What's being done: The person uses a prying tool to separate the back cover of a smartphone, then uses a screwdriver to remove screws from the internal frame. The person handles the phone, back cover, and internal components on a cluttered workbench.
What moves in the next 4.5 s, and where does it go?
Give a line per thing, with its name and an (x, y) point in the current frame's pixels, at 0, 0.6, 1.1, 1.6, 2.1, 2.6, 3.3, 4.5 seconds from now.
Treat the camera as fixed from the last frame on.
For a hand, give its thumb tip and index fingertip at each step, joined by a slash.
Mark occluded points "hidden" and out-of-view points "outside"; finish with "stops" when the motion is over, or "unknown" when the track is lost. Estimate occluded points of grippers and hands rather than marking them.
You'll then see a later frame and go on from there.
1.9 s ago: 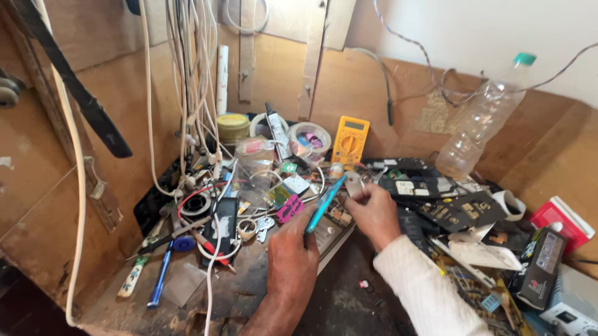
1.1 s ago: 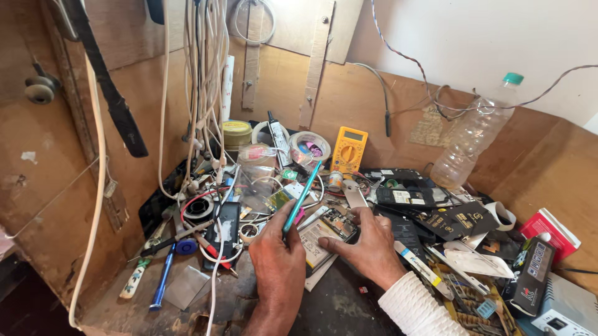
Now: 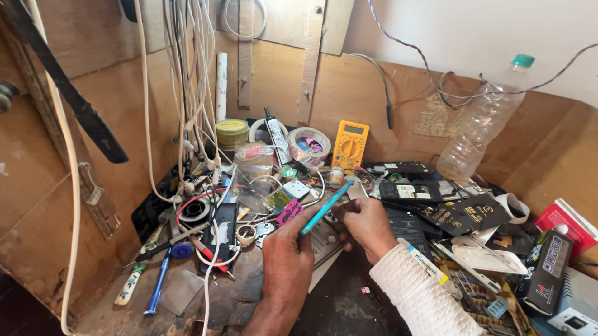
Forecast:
right hand: (336, 209)/(338, 218) (345, 209)/(346, 203) (348, 227)/(340, 210) (347, 230)/(340, 217) (344, 231)/(343, 221) (343, 231)/(340, 219) (350, 211)/(347, 213) (327, 215)/(339, 217)

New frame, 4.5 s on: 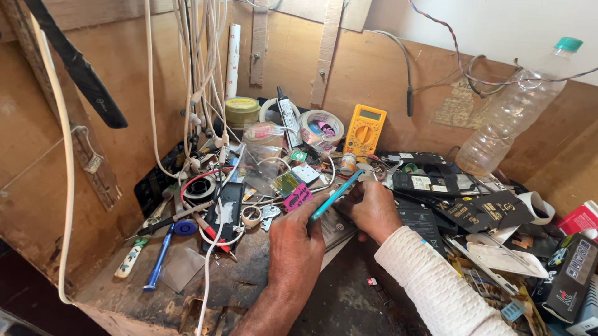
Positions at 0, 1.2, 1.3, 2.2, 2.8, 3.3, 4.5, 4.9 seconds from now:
right hand: (336, 203)/(348, 206) (337, 202)/(349, 209) (336, 202)/(349, 209) (366, 206)/(370, 203) (373, 205)/(374, 198) (364, 201)/(366, 192) (350, 217)/(346, 195) (354, 222)/(345, 199)

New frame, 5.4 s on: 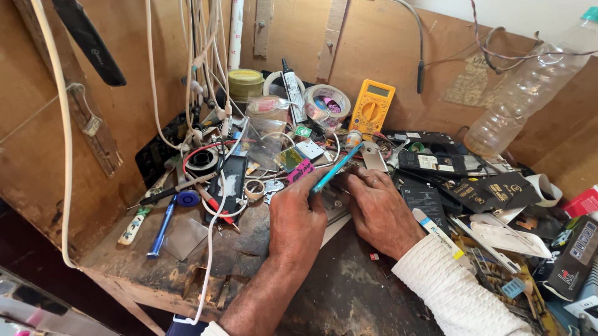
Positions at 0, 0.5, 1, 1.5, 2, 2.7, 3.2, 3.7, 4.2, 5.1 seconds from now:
right hand: (352, 201)/(341, 178) (349, 204)/(344, 180) (348, 203)/(344, 183) (353, 199)/(352, 175) (351, 177)/(357, 178) (337, 184)/(354, 187) (340, 181)/(355, 173) (339, 183)/(354, 185) stops

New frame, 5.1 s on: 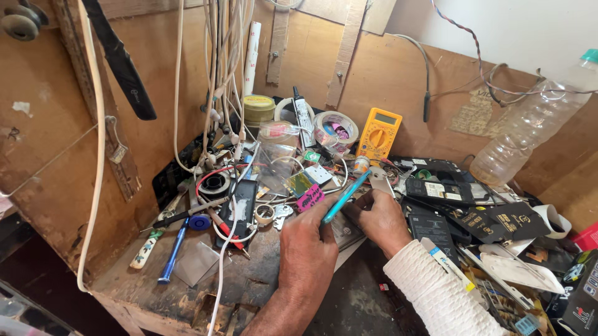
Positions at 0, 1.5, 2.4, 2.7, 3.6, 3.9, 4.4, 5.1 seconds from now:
right hand: (344, 207)/(360, 209) (344, 207)/(357, 208) (344, 208)/(356, 207) (345, 208)/(357, 208) (344, 206)/(361, 206) (343, 206)/(362, 204) (344, 206)/(363, 204) (361, 203)/(370, 202)

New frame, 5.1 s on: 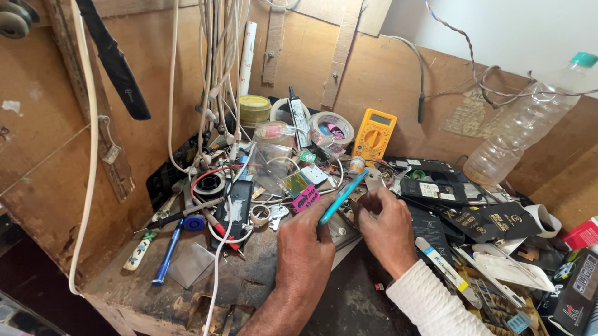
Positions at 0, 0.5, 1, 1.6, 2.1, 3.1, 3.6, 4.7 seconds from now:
right hand: (356, 203)/(365, 202) (357, 222)/(359, 196) (355, 230)/(354, 206) (349, 228)/(354, 207) (350, 228)/(354, 198) (358, 222)/(358, 197) (357, 228)/(354, 203) (361, 220)/(357, 199)

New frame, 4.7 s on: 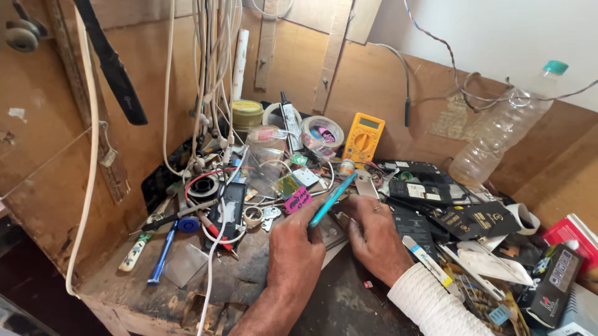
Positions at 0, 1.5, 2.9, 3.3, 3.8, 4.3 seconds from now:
right hand: (351, 221)/(347, 200) (334, 210)/(346, 210) (334, 210)/(346, 208) (334, 211)/(347, 209) (335, 209)/(346, 208) (347, 208)/(350, 206)

